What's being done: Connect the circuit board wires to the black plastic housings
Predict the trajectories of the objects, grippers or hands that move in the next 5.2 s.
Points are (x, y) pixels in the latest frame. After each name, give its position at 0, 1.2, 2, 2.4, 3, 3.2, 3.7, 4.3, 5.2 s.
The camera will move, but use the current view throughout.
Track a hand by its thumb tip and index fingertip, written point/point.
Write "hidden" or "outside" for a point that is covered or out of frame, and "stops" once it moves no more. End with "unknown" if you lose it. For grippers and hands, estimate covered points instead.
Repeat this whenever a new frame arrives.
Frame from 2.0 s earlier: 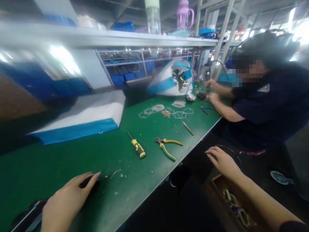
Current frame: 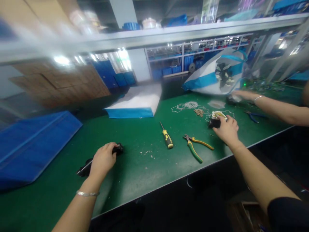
black plastic housing: (116, 150) (112, 155) stops
black plastic housing with yellow wire: (215, 123) (136, 163) (131, 162) (127, 162) (129, 158) (131, 160) (133, 162) (130, 163) (131, 165)
circuit board in white frame: (219, 116) (146, 169) (150, 162) (153, 161) (159, 174) (159, 171) (154, 172) stops
green and yellow cutting pliers: (195, 144) (195, 144) (195, 144) (195, 144) (195, 144) (195, 144) (195, 144) (189, 146) (147, 183)
left hand: (114, 152)/(117, 146) (143, 163)/(144, 154) (122, 154)/(133, 152) (130, 160)/(132, 154) (134, 162)/(132, 156) (137, 164)/(134, 156) (140, 167)/(135, 158) (138, 169)/(133, 159) (138, 172)/(134, 161)
right hand: (215, 127)/(219, 118) (146, 184)/(141, 168) (157, 166)/(160, 148) (160, 164)/(165, 147) (166, 178)/(166, 156) (164, 176)/(165, 157) (170, 170)/(173, 152) (188, 149)/(187, 145) (145, 173)/(140, 180)

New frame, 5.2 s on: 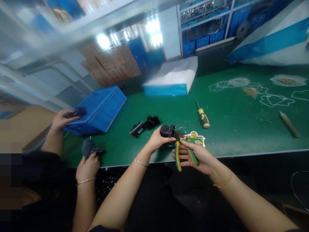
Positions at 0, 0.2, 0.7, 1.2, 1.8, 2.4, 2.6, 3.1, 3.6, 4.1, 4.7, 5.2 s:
black plastic housing with yellow wire: (168, 133) (168, 133) (168, 133) (168, 134) (168, 134) (168, 135) (168, 135) (168, 134) (168, 133) (154, 123) (171, 127) (174, 132)
circuit board in white frame: (194, 140) (194, 140) (194, 140) (194, 140) (194, 140) (194, 140) (194, 140) (194, 140) (193, 143) (221, 157) (221, 141) (221, 141)
green and yellow cutting pliers: (183, 150) (183, 150) (186, 150) (188, 151) (188, 152) (188, 152) (188, 150) (236, 125) (243, 128) stops
blue battery with wires: hidden hidden hidden hidden hidden hidden hidden hidden hidden hidden (169, 129) (173, 134)
left hand: (175, 140)/(170, 131) (176, 140)/(170, 132) (176, 142)/(171, 133) (176, 142)/(171, 134) (176, 143)/(171, 135) (176, 143)/(169, 135) (176, 143)/(170, 135) (176, 143)/(170, 134) (176, 139)/(171, 132) (159, 121)/(156, 117) (172, 132)/(172, 121) (171, 130)/(174, 123)
right hand: (182, 141)/(177, 146) (182, 142)/(177, 145) (184, 144)/(181, 145) (185, 144)/(182, 146) (186, 145)/(183, 146) (186, 143)/(181, 144) (187, 145)/(183, 144) (229, 126)/(239, 115) (188, 149)/(186, 133) (215, 161)/(214, 145) (190, 145)/(186, 135) (177, 144)/(179, 146)

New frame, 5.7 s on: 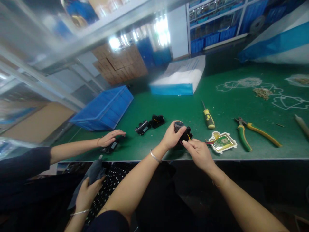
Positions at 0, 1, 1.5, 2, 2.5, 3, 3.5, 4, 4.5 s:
black plastic housing with yellow wire: (182, 133) (177, 126) (175, 132) (179, 132) (178, 131) (179, 132) (176, 135) (186, 128) (176, 145)
circuit board in white frame: (223, 142) (220, 142) (216, 144) (217, 145) (221, 146) (198, 160) (218, 166) (199, 173) (198, 176)
left hand: (185, 127)/(182, 124) (183, 125)/(173, 113) (174, 119)/(174, 123) (184, 121)/(180, 126) (185, 128)/(181, 126) (184, 124)/(182, 126) (182, 134)/(181, 122) (194, 136)/(183, 127) (176, 158)/(166, 151)
right hand: (184, 143)/(192, 155) (186, 152)/(187, 153) (184, 154)/(187, 157) (187, 157)/(192, 162) (194, 161)/(205, 169) (200, 135)/(197, 142) (185, 161)/(186, 170) (195, 153)/(194, 164) (191, 159)/(191, 170)

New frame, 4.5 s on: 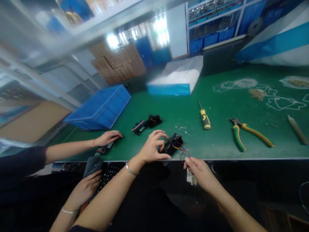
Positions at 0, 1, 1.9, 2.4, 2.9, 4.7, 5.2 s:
black plastic housing with yellow wire: (172, 145) (179, 134) (183, 130) (181, 125) (182, 127) (148, 133) (148, 133)
circuit board in white frame: (192, 177) (194, 172) (187, 165) (188, 169) (205, 180) hidden hidden
left hand: (172, 158)/(161, 152) (182, 131)/(184, 128) (188, 125)/(189, 123) (186, 120)/(186, 118) (187, 120)/(188, 120) unknown
right hand: (187, 159)/(186, 170) (193, 155)/(194, 166) (200, 129)/(193, 139) (198, 163)/(195, 178) (195, 147)/(197, 138) unknown

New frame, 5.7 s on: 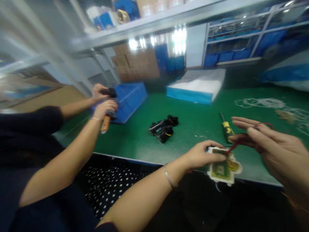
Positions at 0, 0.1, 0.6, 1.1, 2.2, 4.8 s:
circuit board in white frame: (223, 166) (224, 167) (243, 161) (240, 173) (247, 166) hidden
blue battery with wires: hidden hidden (211, 152) (201, 144) (212, 155) hidden
left hand: (231, 160)/(227, 150) (229, 159)/(224, 150) (222, 142)/(224, 145) (203, 128)/(212, 134) (224, 145)/(221, 147) unknown

